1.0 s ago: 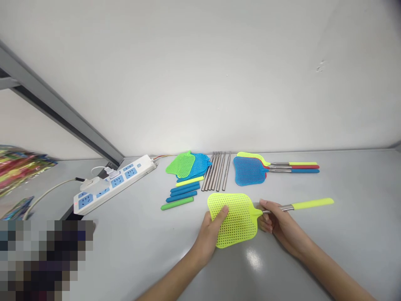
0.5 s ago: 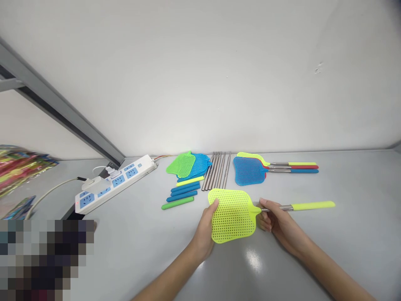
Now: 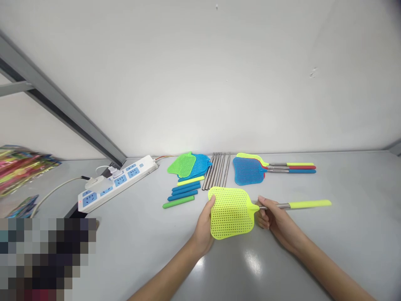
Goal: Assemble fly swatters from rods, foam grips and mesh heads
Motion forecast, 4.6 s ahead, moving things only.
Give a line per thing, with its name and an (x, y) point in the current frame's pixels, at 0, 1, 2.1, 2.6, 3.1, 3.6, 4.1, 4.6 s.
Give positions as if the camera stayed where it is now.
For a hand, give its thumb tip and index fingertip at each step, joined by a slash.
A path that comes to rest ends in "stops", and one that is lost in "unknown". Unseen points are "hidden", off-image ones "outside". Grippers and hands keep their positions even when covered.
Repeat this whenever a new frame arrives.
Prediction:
neon yellow telescopic fly swatter: (256, 208) (252, 210) (232, 217) (231, 213) (231, 214) (235, 210) (233, 209) (222, 223)
right hand: (259, 197)/(267, 215) (261, 197)/(258, 215) (237, 212)/(244, 232) (232, 207)/(239, 227) (233, 208)/(242, 228) (242, 206)/(250, 223) (242, 204)/(249, 224) (236, 211)/(244, 237)

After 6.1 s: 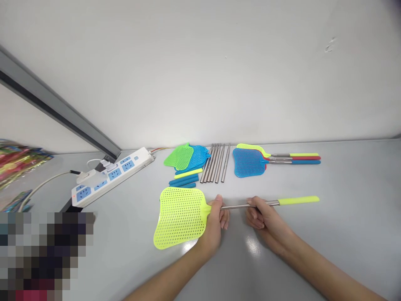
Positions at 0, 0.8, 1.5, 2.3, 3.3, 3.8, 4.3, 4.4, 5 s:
neon yellow telescopic fly swatter: (224, 207) (213, 216) (214, 216) (217, 202) (215, 203) (207, 217) stops
left hand: (219, 194)/(218, 221) (232, 202)/(231, 227) (234, 201)/(236, 227) (226, 188)/(222, 210) (229, 193)/(225, 214) (239, 203)/(240, 227) (239, 204)/(238, 226) stops
right hand: (247, 200)/(259, 218) (239, 203)/(248, 227) (240, 206)/(252, 227) (250, 196)/(264, 211) (249, 195)/(261, 213) (240, 206)/(254, 224) stops

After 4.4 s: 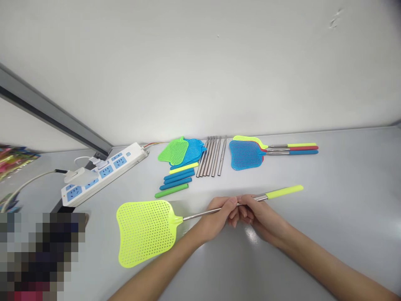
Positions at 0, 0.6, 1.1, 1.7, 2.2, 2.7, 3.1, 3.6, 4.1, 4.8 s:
left hand: (235, 197)/(233, 219) (234, 196)/(231, 219) (234, 197)/(231, 220) (233, 195)/(228, 218) (235, 196)/(239, 217) (237, 198)/(235, 220) (236, 199)/(230, 222) (236, 198)/(229, 222) (235, 198)/(229, 221) (232, 198)/(225, 222)
right hand: (238, 202)/(251, 217) (238, 200)/(251, 216) (238, 198)/(250, 214) (238, 193)/(248, 212) (238, 194)/(246, 214) (238, 198)/(250, 216) (239, 197)/(252, 214) (240, 197)/(253, 213) (242, 195)/(256, 212) (243, 195)/(259, 211)

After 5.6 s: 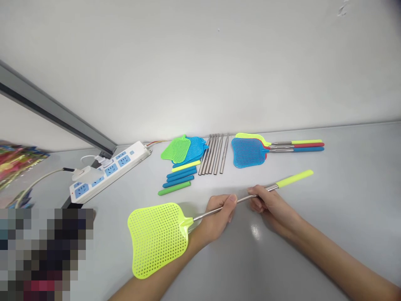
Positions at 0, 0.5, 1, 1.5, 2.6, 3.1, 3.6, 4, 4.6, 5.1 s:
neon yellow telescopic fly swatter: (210, 212) (210, 210) (209, 213) (197, 219) (201, 215) (200, 217) (189, 229) (191, 227) (192, 223) (196, 212)
left hand: (234, 196)/(227, 219) (231, 194)/(225, 217) (236, 196)/(231, 219) (239, 199)/(240, 223) (229, 196)/(224, 219) (233, 196)/(229, 219) (240, 198)/(236, 222) (241, 199)/(245, 223) (239, 197)/(245, 220) (237, 193)/(229, 212)
right hand: (248, 190)/(264, 204) (250, 184)/(268, 201) (246, 187)/(254, 210) (239, 202)/(253, 217) (249, 188)/(265, 206) (246, 188)/(250, 210) (243, 191)/(252, 214) (243, 190)/(255, 217) (242, 197)/(252, 217) (243, 193)/(256, 208)

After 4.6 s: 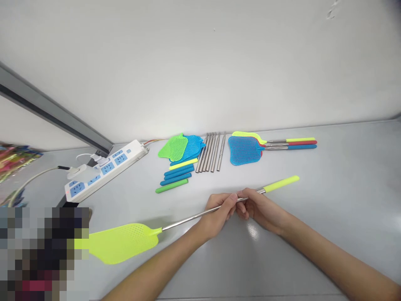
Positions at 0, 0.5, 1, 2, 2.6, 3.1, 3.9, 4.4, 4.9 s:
neon yellow telescopic fly swatter: (189, 219) (193, 208) (199, 200) (196, 203) (190, 206) (179, 215) (179, 217) (177, 222) (180, 217)
left hand: (235, 193)/(241, 215) (234, 189)/(225, 208) (230, 186)/(223, 205) (228, 185)/(222, 206) (232, 187)/(225, 209) (236, 193)/(240, 213) stops
right hand: (238, 193)/(247, 212) (239, 189)/(251, 204) (245, 185)/(260, 195) (248, 179)/(263, 192) (241, 186)/(253, 203) (237, 193)/(248, 210) (239, 192)/(252, 208) (241, 190)/(255, 206) (241, 189)/(254, 205)

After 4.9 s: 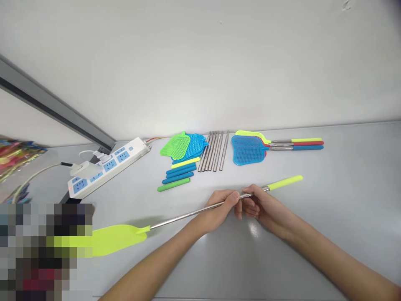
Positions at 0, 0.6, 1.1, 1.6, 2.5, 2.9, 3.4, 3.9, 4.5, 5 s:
left hand: (238, 192)/(241, 216) (234, 191)/(230, 213) (232, 192)/(228, 213) (231, 191)/(226, 211) (229, 190)/(224, 210) (230, 190)/(225, 209) (231, 189)/(227, 210) stops
right hand: (244, 189)/(258, 207) (249, 184)/(265, 198) (250, 183)/(267, 197) (253, 179)/(270, 191) (258, 176)/(275, 187) (256, 176)/(274, 188) (257, 175)/(274, 188) stops

